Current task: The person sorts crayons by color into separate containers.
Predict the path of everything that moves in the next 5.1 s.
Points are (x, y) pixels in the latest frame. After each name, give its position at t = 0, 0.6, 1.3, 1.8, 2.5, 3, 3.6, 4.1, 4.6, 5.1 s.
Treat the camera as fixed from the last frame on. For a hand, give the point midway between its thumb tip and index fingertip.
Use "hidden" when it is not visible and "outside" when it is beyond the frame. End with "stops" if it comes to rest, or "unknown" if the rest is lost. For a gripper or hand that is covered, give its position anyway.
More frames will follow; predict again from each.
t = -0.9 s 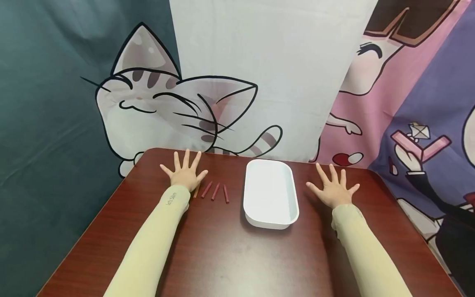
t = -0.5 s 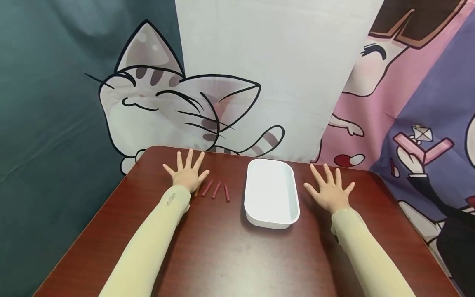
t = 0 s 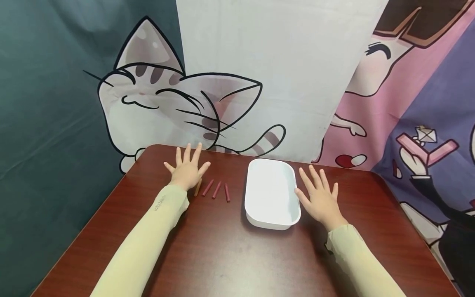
orange crayon: hidden (181, 181) (181, 181) (181, 181) (205, 176) (245, 175) (273, 194) (273, 199) stops
left hand: (203, 153) (174, 163) (176, 182) (177, 184) (203, 177) (244, 178) (272, 184) (236, 173) (194, 173) (188, 178)
right hand: (299, 180) (292, 192) stops

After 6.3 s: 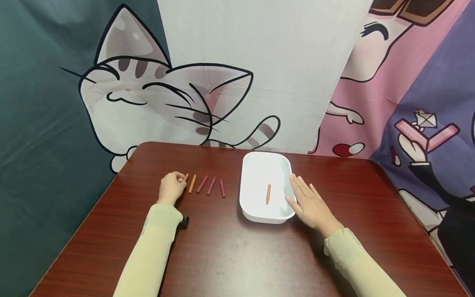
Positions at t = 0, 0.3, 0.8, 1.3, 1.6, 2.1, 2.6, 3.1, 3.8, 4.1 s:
orange crayon: (185, 179) (187, 180) (201, 176) (223, 173) (238, 172) (253, 174) (264, 183) (263, 190) stops
left hand: (182, 179) (186, 176) (199, 173) (223, 170) (238, 170) (255, 172) (264, 181) (262, 182) (231, 169) (205, 168)

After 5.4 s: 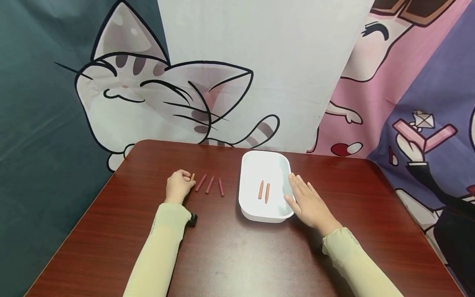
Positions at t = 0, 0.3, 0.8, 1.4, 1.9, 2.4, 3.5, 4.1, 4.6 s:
orange crayon: (191, 179) (191, 179) (193, 178) (210, 173) (228, 173) (245, 173) (257, 192) stops
left hand: (190, 180) (189, 179) (192, 174) (208, 169) (227, 169) (246, 170) (252, 174) (226, 172) (201, 174)

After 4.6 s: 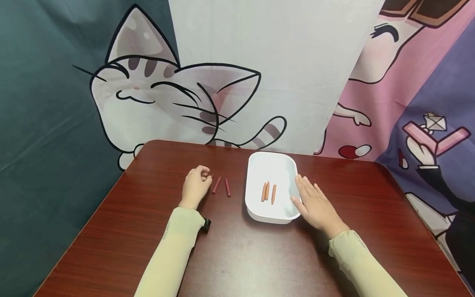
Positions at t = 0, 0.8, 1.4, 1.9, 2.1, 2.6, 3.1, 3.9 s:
dark red crayon: (208, 181) (208, 181) (211, 179) (216, 178) (220, 177) (237, 177) (254, 179) (258, 191)
left hand: (208, 174) (210, 178) (209, 179) (216, 175) (219, 174) (238, 173) (254, 176) (252, 175)

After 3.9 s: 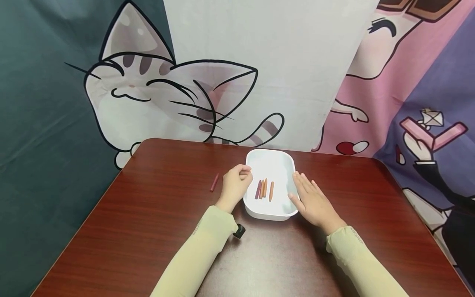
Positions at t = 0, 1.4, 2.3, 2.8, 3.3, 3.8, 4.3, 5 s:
dark red crayon: (215, 182) hidden (217, 178) (215, 178) (224, 178) (243, 174) (263, 175) (279, 187)
left hand: (250, 172) (215, 172) (216, 179) (215, 177) (224, 173) (244, 170) (265, 171) (278, 183)

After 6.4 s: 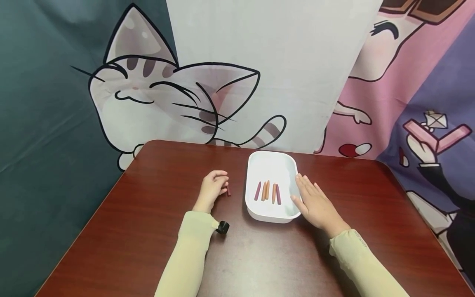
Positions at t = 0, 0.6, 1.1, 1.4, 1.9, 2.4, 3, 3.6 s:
dark red crayon: (228, 189) (227, 185) (225, 183) (225, 183) (230, 177) (249, 178) (271, 175) (283, 185)
left hand: (226, 176) (227, 183) (224, 184) (225, 182) (230, 175) (249, 175) (271, 173) (284, 185)

